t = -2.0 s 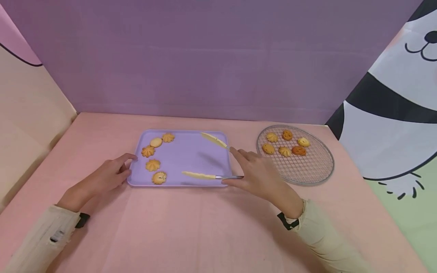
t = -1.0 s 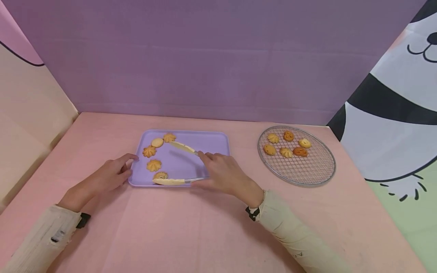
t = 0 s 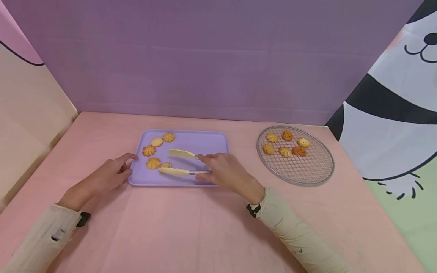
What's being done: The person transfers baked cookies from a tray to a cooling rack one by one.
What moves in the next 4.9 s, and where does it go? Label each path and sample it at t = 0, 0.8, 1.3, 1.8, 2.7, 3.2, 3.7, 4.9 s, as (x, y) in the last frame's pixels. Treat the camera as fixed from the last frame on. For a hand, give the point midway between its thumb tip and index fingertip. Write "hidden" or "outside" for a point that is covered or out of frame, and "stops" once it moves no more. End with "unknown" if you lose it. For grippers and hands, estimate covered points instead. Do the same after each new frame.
metal tongs with cream tips: (195, 165) (193, 170) (194, 171) (204, 170) (232, 171) (247, 177) (271, 179) (301, 173)
round chocolate-speckled cookie: (166, 167) (166, 167) (167, 168) (175, 165) (201, 162) (215, 168) (239, 164) (271, 155)
right hand: (206, 167) (204, 172) (204, 172) (214, 172) (242, 173) (255, 179) (277, 180) (306, 175)

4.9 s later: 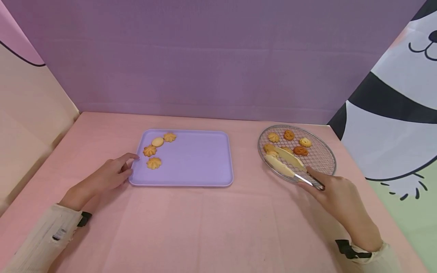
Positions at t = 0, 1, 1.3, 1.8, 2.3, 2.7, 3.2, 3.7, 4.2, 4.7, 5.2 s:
metal tongs with cream tips: (302, 174) (303, 176) (302, 176) (301, 174) (291, 175) (271, 171) (243, 167) (219, 163) (200, 163) (188, 164) (182, 167)
right hand: (307, 175) (308, 178) (308, 178) (307, 174) (297, 175) (277, 172) (252, 168) (226, 160) (210, 163) (198, 166) (193, 169)

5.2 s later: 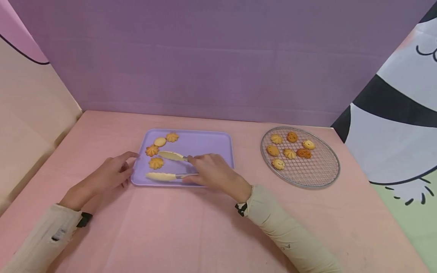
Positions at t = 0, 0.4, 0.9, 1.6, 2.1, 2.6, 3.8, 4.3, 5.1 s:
metal tongs with cream tips: (184, 168) (183, 168) (183, 167) (186, 163) (208, 170) (225, 172) (273, 177) (298, 176) (321, 178)
golden swirl cookie: (156, 163) (156, 163) (155, 164) (157, 159) (176, 164) (192, 164) (241, 160) (268, 157) (290, 159)
right hand: (195, 170) (194, 171) (195, 170) (196, 164) (218, 171) (235, 174) (283, 180) (304, 179) (326, 181)

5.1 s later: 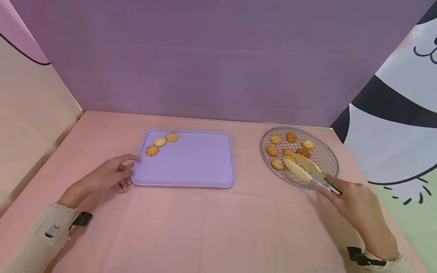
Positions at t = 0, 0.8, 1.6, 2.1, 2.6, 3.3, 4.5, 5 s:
metal tongs with cream tips: (320, 178) (323, 182) (325, 176) (323, 176) (314, 176) (280, 173) (201, 161) (181, 153)
golden swirl cookie: (290, 159) (295, 164) stops
right hand: (325, 181) (328, 184) (330, 177) (327, 177) (320, 179) (287, 173) (211, 162) (190, 154)

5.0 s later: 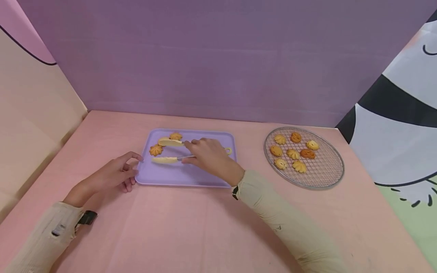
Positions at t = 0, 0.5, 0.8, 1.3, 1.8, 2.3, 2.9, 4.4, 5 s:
metal tongs with cream tips: (184, 152) (179, 149) (180, 151) (189, 149) (203, 153) (219, 158) (240, 164) (300, 174) (326, 174)
swirl cookie with browned edges: (156, 150) (155, 149) (156, 151) (162, 147) (171, 148) (185, 151) (204, 154) (267, 154) (292, 151)
right hand: (194, 153) (190, 152) (190, 153) (198, 151) (213, 155) (227, 160) (248, 166) (307, 177) (329, 175)

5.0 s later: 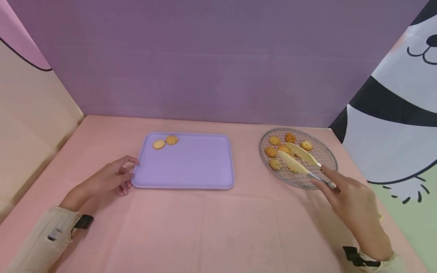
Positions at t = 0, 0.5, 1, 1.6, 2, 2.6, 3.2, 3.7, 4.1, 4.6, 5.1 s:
metal tongs with cream tips: (318, 172) (332, 177) (336, 179) (336, 182) (337, 182) (344, 173) (317, 172) (285, 169) (260, 164) (234, 160) (217, 155)
swirl cookie with browned edges: (284, 150) (302, 155) (307, 160) (308, 164) stops
right hand: (321, 173) (336, 176) (341, 181) (340, 182) (341, 183) (348, 172) (325, 171) (292, 169) (269, 166) (245, 165) (227, 159)

